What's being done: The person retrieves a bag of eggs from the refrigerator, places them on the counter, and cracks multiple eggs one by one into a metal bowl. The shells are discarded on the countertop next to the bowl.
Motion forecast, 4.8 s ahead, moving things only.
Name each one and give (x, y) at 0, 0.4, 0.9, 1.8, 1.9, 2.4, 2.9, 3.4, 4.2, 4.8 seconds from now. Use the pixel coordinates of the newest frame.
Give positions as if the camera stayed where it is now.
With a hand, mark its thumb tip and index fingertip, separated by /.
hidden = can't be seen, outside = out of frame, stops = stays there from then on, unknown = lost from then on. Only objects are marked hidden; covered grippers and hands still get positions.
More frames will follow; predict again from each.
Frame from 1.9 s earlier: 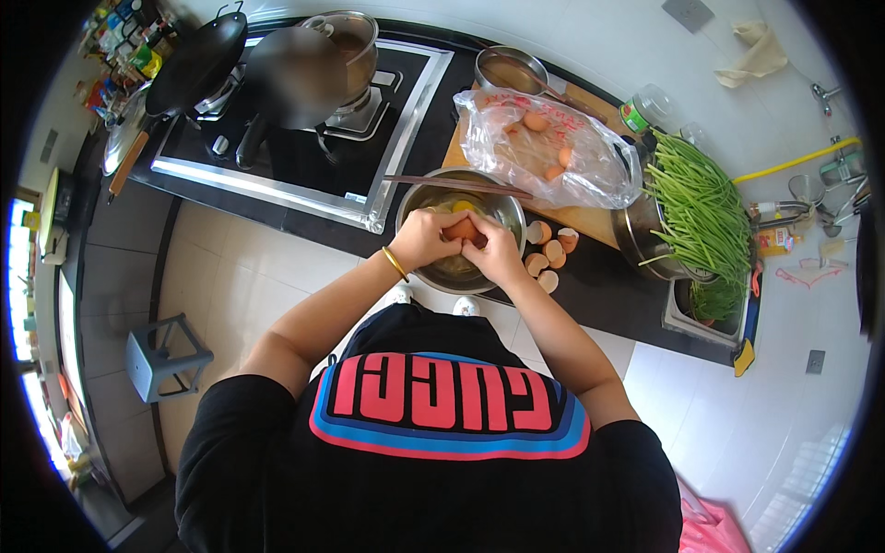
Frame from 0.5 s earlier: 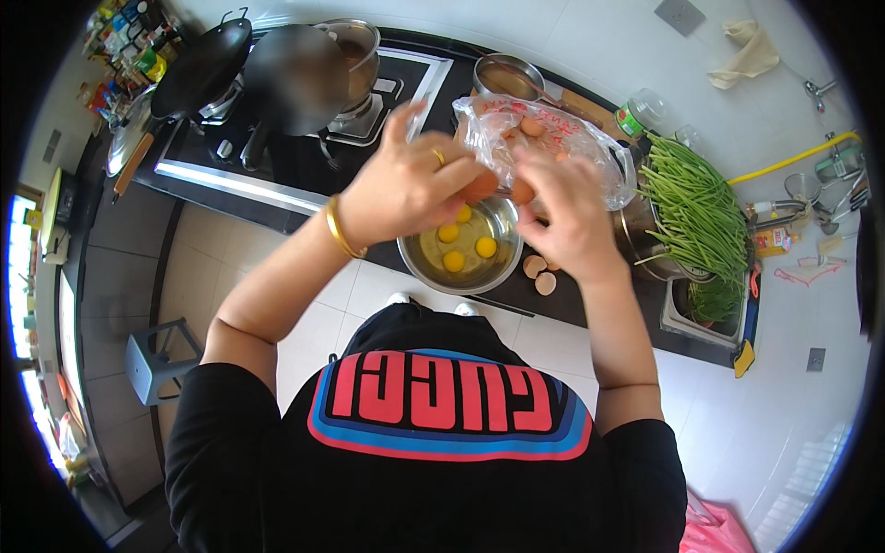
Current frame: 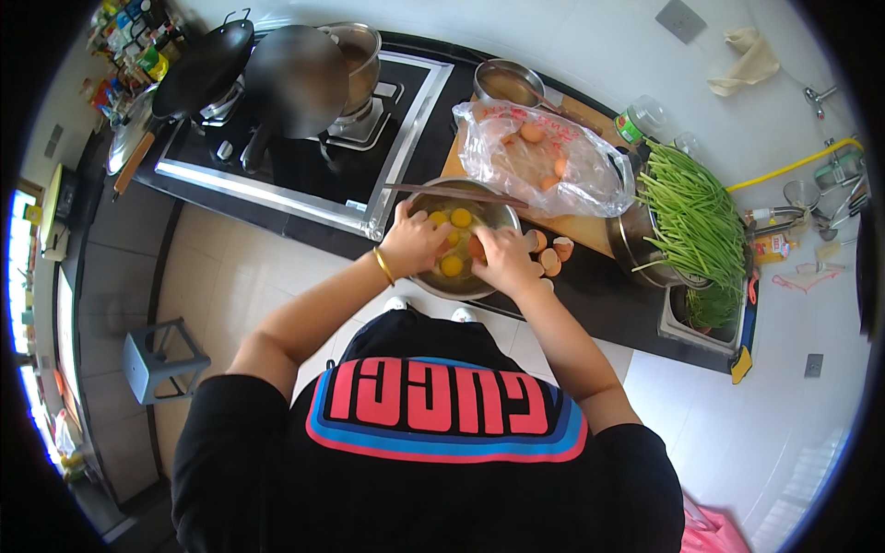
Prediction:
brown egg: (463, 246) (464, 244) (465, 228) (474, 218) (475, 221) (475, 222) (570, 258) (567, 274) (577, 273) (577, 273)
brown egg: (549, 182) (549, 182) (549, 182) (549, 182) (549, 182) (549, 182) (549, 182) (549, 182) (557, 218) (563, 244)
left hand: (439, 245)/(441, 233) (432, 249)/(443, 225) (437, 239)/(436, 205) (450, 234)/(447, 204) (453, 234)/(451, 208) (455, 235)/(457, 217) (472, 250)/(480, 226) (458, 242)/(462, 227) (433, 244)/(437, 234) (445, 237)/(450, 227)
right hand: (478, 254)/(476, 229) (483, 254)/(486, 229) (489, 246)/(500, 219) (491, 234)/(501, 202) (487, 237)/(494, 204) (482, 240)/(481, 205) (569, 272)/(574, 251) (564, 281)/(575, 270) (550, 184)/(549, 177) (577, 251)/(561, 227)

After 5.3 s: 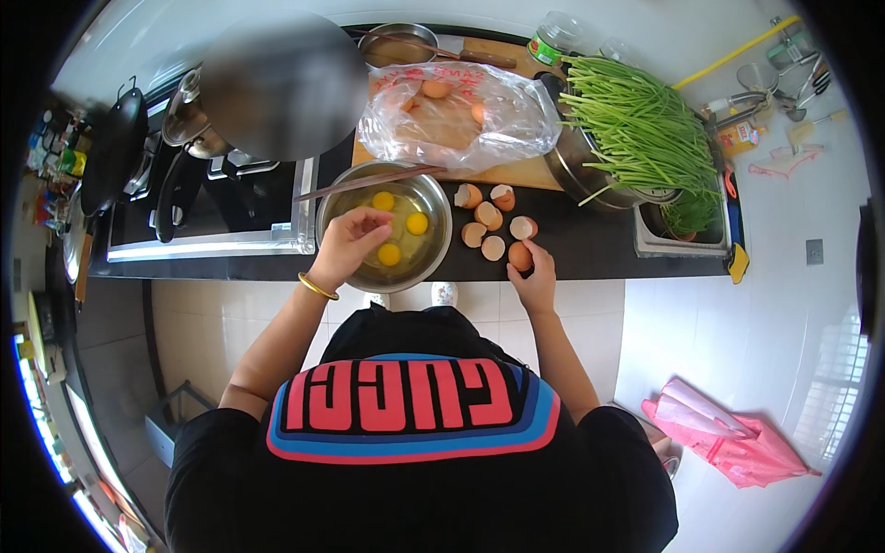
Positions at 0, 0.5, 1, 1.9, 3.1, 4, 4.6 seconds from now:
brown egg: (520, 256) (491, 223) (390, 213) (382, 217) (373, 204) (371, 209) (393, 220)
left hand: (387, 229)/(391, 218) (403, 232)/(406, 200) (385, 231)/(387, 197) (371, 234)/(378, 199) (359, 228)/(354, 181) (362, 226)/(357, 199) (380, 235)/(379, 205)
right hand: (512, 265)/(527, 241) (485, 237)/(492, 208) (396, 223)/(391, 198) (403, 230)/(383, 201) (399, 216)/(389, 186) (386, 225)/(391, 195) (402, 234)/(401, 202)

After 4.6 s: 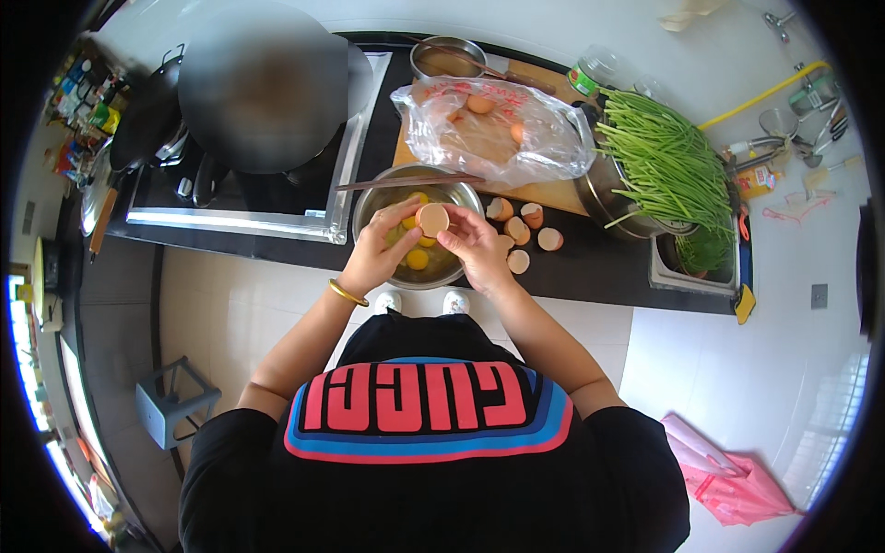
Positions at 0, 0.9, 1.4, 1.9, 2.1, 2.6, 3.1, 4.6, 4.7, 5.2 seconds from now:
brown egg: (433, 220) (539, 259) stops
brown egg: (519, 131) (519, 131) (519, 131) (519, 131) (517, 134) (511, 142) (504, 153) (577, 255) (565, 240) (430, 228)
left hand: (418, 233)/(420, 205) (419, 230)/(420, 209) (416, 228)/(415, 208) (412, 230)/(411, 213) (414, 235)/(414, 219) (395, 250)/(396, 236) (417, 232)/(420, 218) (427, 234)/(430, 215) (426, 228)/(429, 207) (427, 245)/(438, 212)
right hand: (439, 235)/(441, 205) (536, 268)/(547, 254) (531, 271)/(551, 255) (518, 195)/(533, 176) (504, 139)/(506, 130) (522, 133)/(525, 129) (525, 135)/(487, 141) (561, 258)/(580, 243) (551, 246)/(569, 226) (441, 222)/(434, 218)

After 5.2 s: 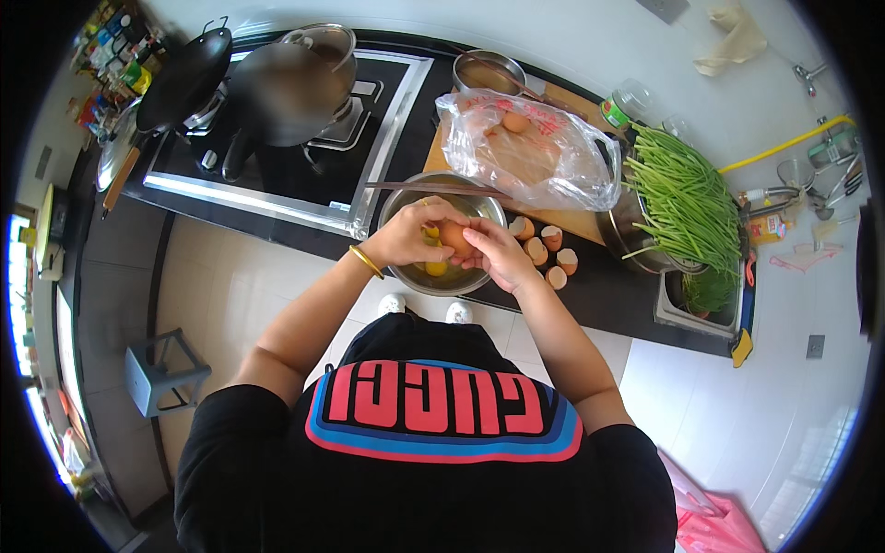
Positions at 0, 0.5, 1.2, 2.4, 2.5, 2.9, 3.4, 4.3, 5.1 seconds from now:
brown egg: (456, 236) (451, 232) (451, 229) (449, 227) (449, 227) (451, 221) (465, 164) (442, 235) (457, 236)
left hand: (450, 253)/(464, 222) (447, 246)/(451, 217) (452, 244)/(452, 213) (443, 243)/(448, 209) (443, 243)/(448, 207) (437, 239)/(450, 203) (435, 173)/(479, 121) (429, 244)/(429, 210) (440, 242)/(441, 223)
right hand: (466, 232)/(458, 227) (453, 248)/(454, 219) (453, 242)/(458, 212) (449, 244)/(454, 208) (450, 243)/(454, 206) (463, 239)/(459, 196) (525, 177)/(502, 120) (464, 265)/(464, 229) (461, 248)/(460, 228)

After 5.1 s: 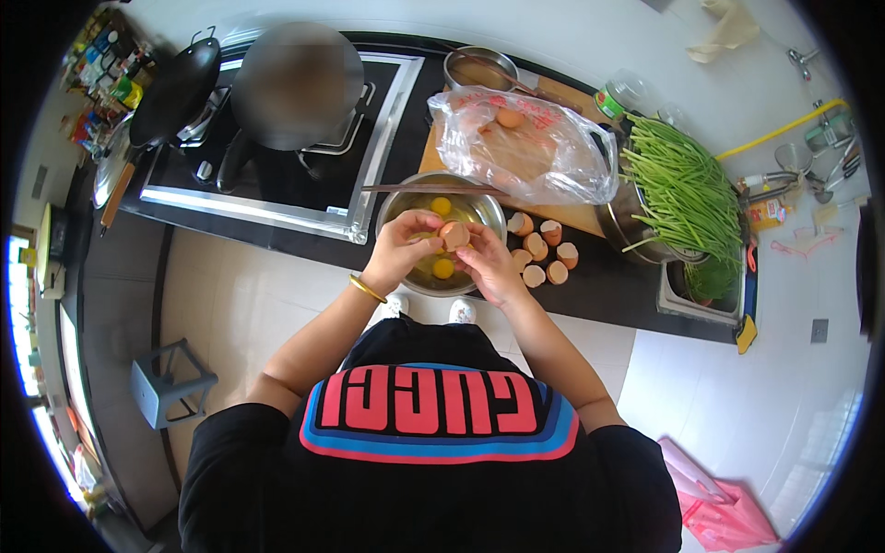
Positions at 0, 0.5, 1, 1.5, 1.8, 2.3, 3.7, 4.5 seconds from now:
brown egg: (455, 236) (557, 257) (579, 276) stops
brown egg: (485, 127) (485, 127) (485, 127) (485, 127) hidden hidden (563, 299) (467, 228)
left hand: (439, 242)/(439, 224) (515, 258)/(524, 235) (481, 238)/(484, 224) (486, 171)/(495, 157) (477, 163)/(485, 156) (477, 148)/(485, 147) (451, 238)/(457, 223) (455, 247)/(475, 211)
right hand: (460, 247)/(459, 227) (556, 270)/(560, 251) (574, 283)/(581, 274) (547, 189)/(549, 184) (507, 173)/(501, 167) (507, 190)/(496, 180) (553, 304)/(575, 289) (477, 225)/(468, 220)

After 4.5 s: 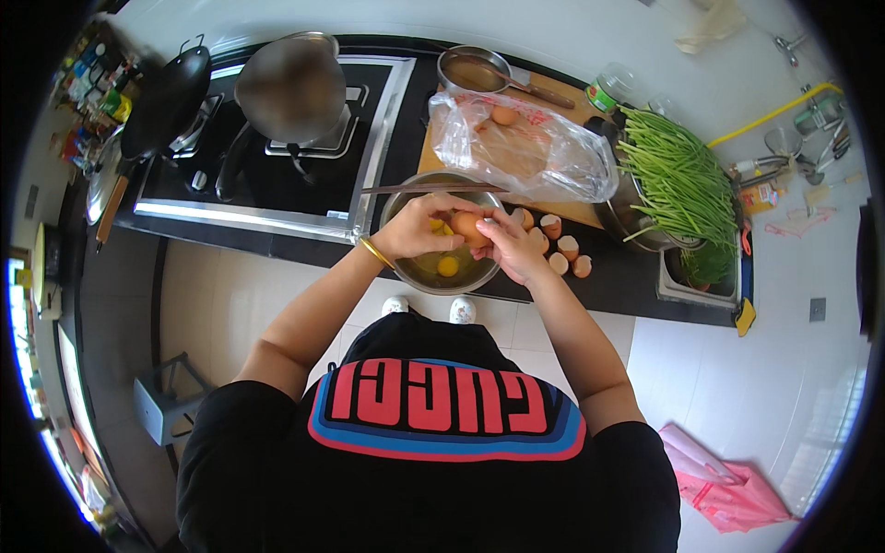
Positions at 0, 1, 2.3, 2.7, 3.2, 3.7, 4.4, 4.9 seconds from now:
brown egg: (469, 225) (445, 231) (448, 211) (452, 189) (474, 150) (548, 26) (454, 205) (449, 197)
left hand: (459, 245)/(478, 209) (447, 242)/(441, 219) (440, 227)/(451, 193) (439, 207)/(450, 174) (443, 157)/(472, 127) (522, 27)/(552, 6) (443, 224)/(451, 195) (434, 212)/(431, 180)
right hand: (480, 223)/(470, 218) (450, 246)/(449, 217) (459, 228)/(454, 190) (465, 209)/(460, 170) (489, 163)/(485, 115) (556, 67)/outside (462, 220)/(460, 190) (470, 216)/(468, 184)

